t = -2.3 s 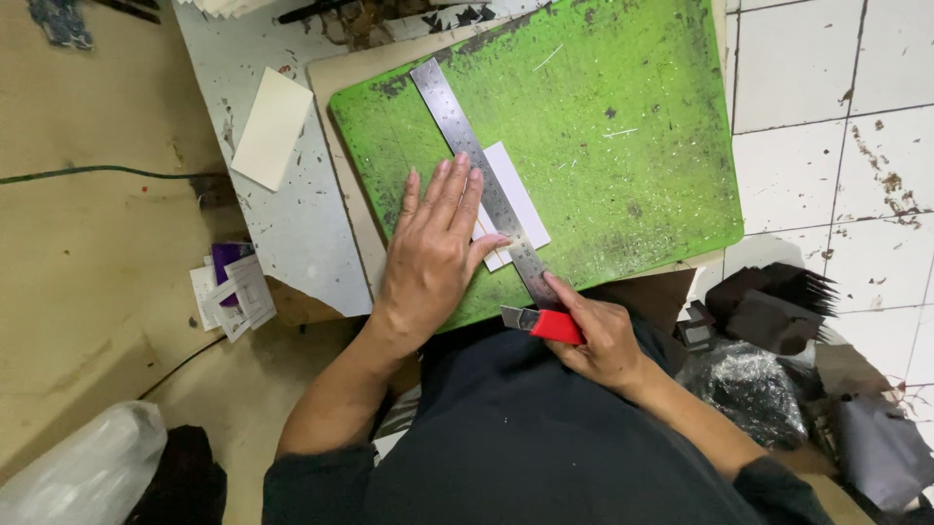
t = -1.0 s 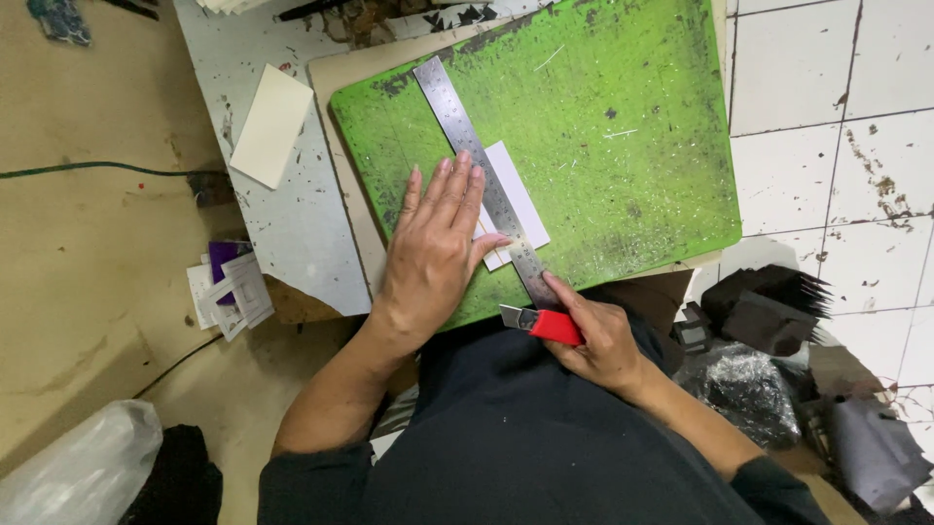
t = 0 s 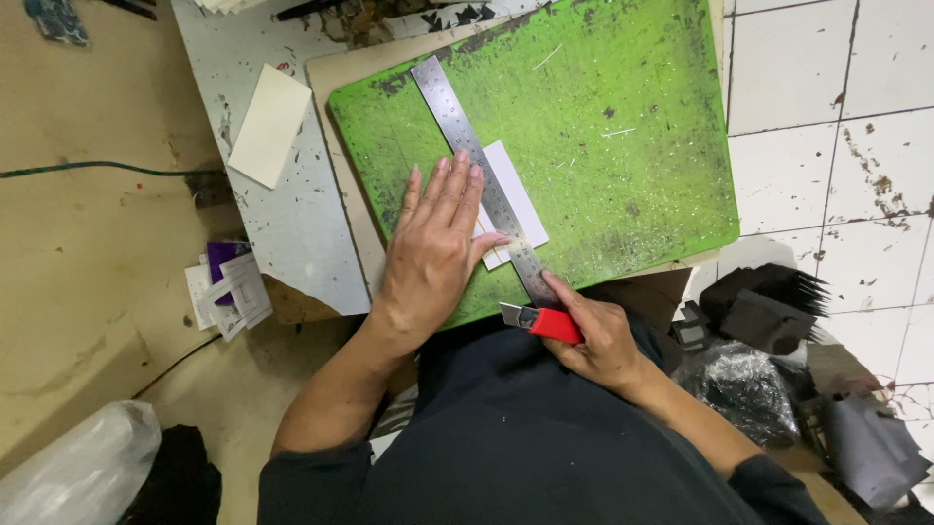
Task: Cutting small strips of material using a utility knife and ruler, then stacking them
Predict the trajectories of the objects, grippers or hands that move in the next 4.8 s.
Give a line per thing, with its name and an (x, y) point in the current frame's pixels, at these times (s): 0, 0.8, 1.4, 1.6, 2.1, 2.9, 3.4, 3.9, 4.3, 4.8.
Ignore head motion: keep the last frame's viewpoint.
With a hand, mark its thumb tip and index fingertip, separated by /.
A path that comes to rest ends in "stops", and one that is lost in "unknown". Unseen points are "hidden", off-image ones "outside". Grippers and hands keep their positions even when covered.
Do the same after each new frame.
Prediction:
red utility knife: (562, 325) (562, 326) (562, 328) (562, 328) (562, 329) (559, 326) (564, 244) (515, 208) (509, 201) (570, 307)
right hand: (540, 323)/(542, 275) (540, 325)/(542, 277) (540, 329)/(542, 278) (540, 328)/(542, 279) (540, 330)/(543, 279) (540, 324)/(542, 276) (576, 285)/(568, 235) (546, 259)/(518, 193) (553, 269)/(514, 198) (604, 383)/(583, 311)

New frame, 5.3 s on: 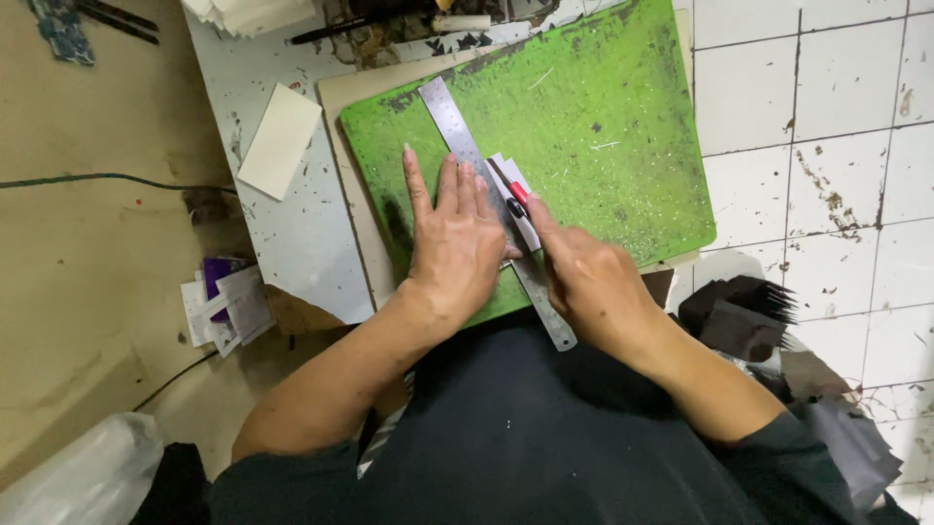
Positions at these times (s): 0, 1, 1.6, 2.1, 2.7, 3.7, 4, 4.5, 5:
red utility knife: (524, 204) (585, 280) (514, 199) (568, 303) (511, 199) (509, 197) (550, 278) (520, 203) (557, 298)
right hand: (561, 261)/(531, 194) (623, 359)/(601, 280) (546, 258)/(516, 195) (601, 368)/(573, 298) (554, 258)/(514, 193) (542, 257)/(517, 196) (583, 345)/(557, 275) (545, 262)/(529, 197) (594, 361)/(564, 293)

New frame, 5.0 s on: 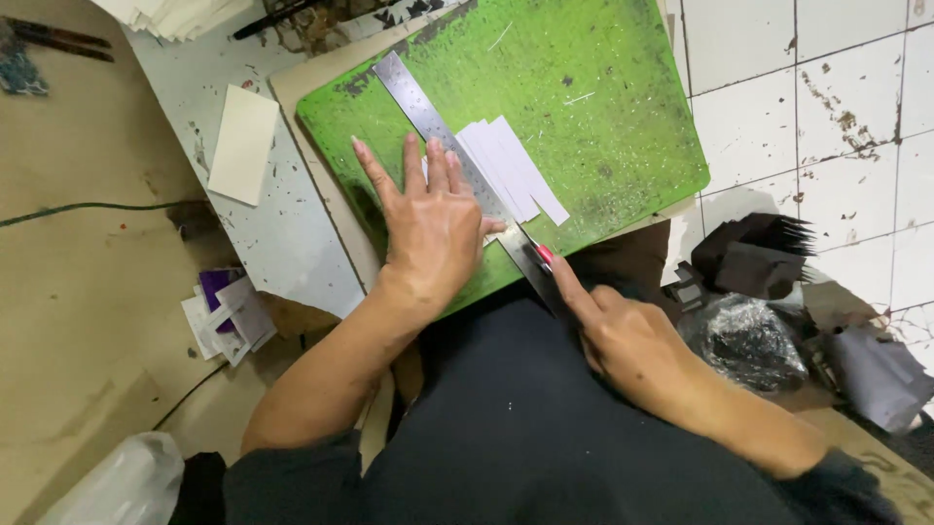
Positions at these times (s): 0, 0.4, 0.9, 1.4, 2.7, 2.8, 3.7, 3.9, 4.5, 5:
red utility knife: (552, 264) (550, 253) (604, 159) (615, 162) stops
steel ruler: (477, 187) (476, 178) (596, 52) stops
thin stack of white cards: (468, 191) (469, 207) (504, 257) (523, 266) (377, 253) (341, 243) (217, 162) (220, 160) (214, 160) (215, 170)
yellow rubber band: hidden (461, 210) (495, 253) (521, 268) (421, 273) hidden hidden hidden hidden hidden
bunch of narrow white paper strips: (512, 171) (512, 171) (512, 171) (512, 171) (512, 171) (512, 171) (500, 164) (502, 157) (503, 154) (509, 148)
left hand: (497, 227)/(452, 161) (479, 209)/(426, 152) (474, 251)/(461, 232) (469, 258)/(455, 238) (346, 247)/(342, 247) (321, 239)/(313, 245) (214, 191)/(213, 199) (224, 198)/(218, 202) (217, 194)/(208, 194) (229, 208)/(211, 216)
right hand: (594, 323)/(556, 259) (540, 291)/(553, 234) (609, 196)/(632, 154) (573, 263)/(579, 208) (449, 301)/(451, 299) (442, 332)/(445, 328) (501, 215)/(528, 195) (519, 204)/(531, 204) (525, 206)/(536, 205) (524, 207)/(541, 197)

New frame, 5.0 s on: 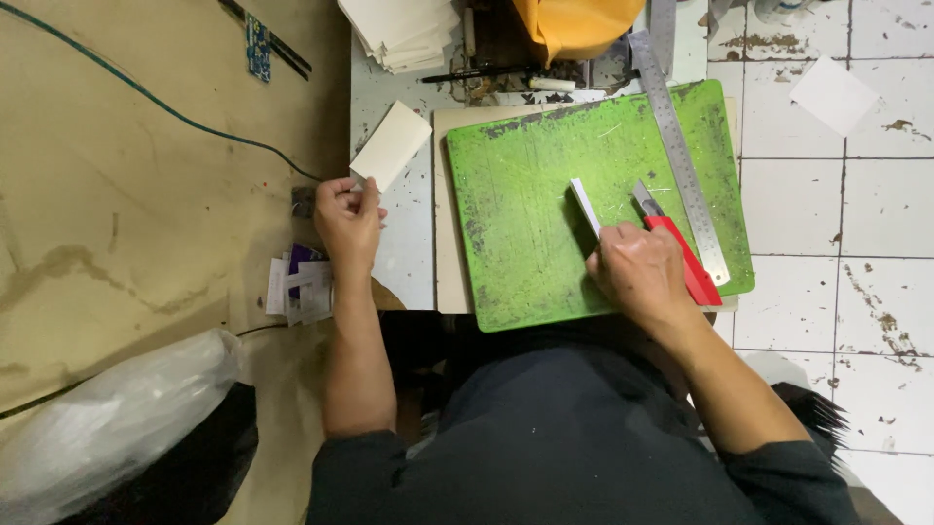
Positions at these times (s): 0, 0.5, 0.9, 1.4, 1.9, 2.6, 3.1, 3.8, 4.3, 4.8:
bunch of narrow white paper strips: (590, 214) (600, 212) (592, 214) (590, 213) (587, 222) (814, 339) (798, 412) hidden hidden hidden
tall staggered pile of white cards: (401, 31) (401, 31) (401, 6) outside outside (453, 165) (472, 184) (482, 211) stops
left hand: (374, 182)/(356, 185) (375, 124)/(351, 123) outside/(346, 35) outside/(360, 21) outside/(388, 4) (428, 191)/(442, 159) (457, 200)/(485, 166) (433, 227)/(471, 200) (435, 225)/(469, 208) (444, 226)/(473, 208)
right hand: (594, 256)/(610, 252) (611, 250)/(619, 241) (608, 249)/(623, 245) (607, 247)/(619, 240) (611, 249)/(617, 242) (798, 356)/(795, 345) (784, 411)/(787, 413) (620, 264)/(629, 237) (572, 243)/(572, 220) (570, 242)/(572, 220)

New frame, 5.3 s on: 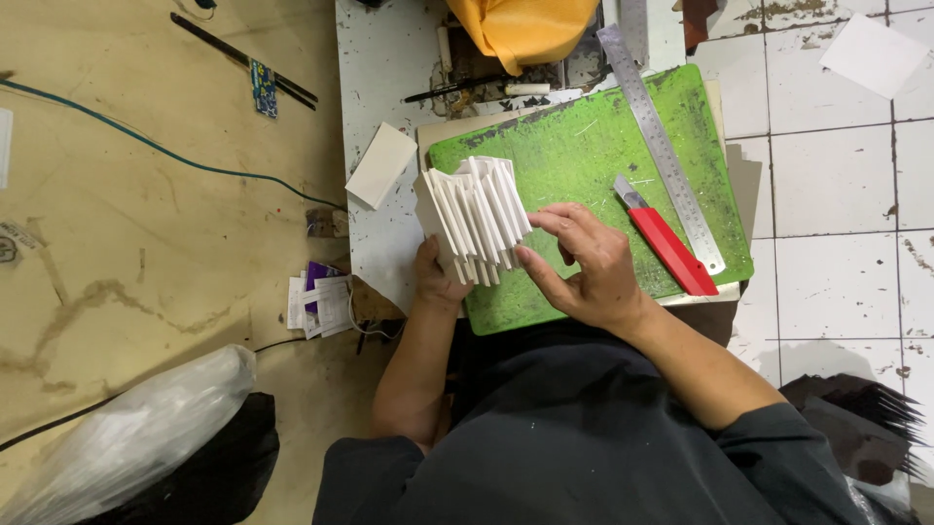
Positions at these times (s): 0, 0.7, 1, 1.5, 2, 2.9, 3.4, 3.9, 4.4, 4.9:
left hand: (426, 230)/(456, 210) (436, 228)/(463, 207) (438, 232)/(462, 210) (448, 238)/(466, 209) (451, 239)/(464, 209) (462, 242)/(469, 209) (459, 240)/(468, 207) (460, 241)/(469, 209) (456, 242)/(467, 209) (445, 235)/(461, 210)
right hand: (524, 247)/(525, 218) (514, 252)/(528, 207) (508, 258)/(533, 194) (497, 264)/(528, 177) (492, 264)/(522, 177) (498, 262)/(518, 181) (498, 262)/(516, 183) (496, 261)/(513, 183) (496, 265)/(520, 182) (546, 231)/(560, 181)

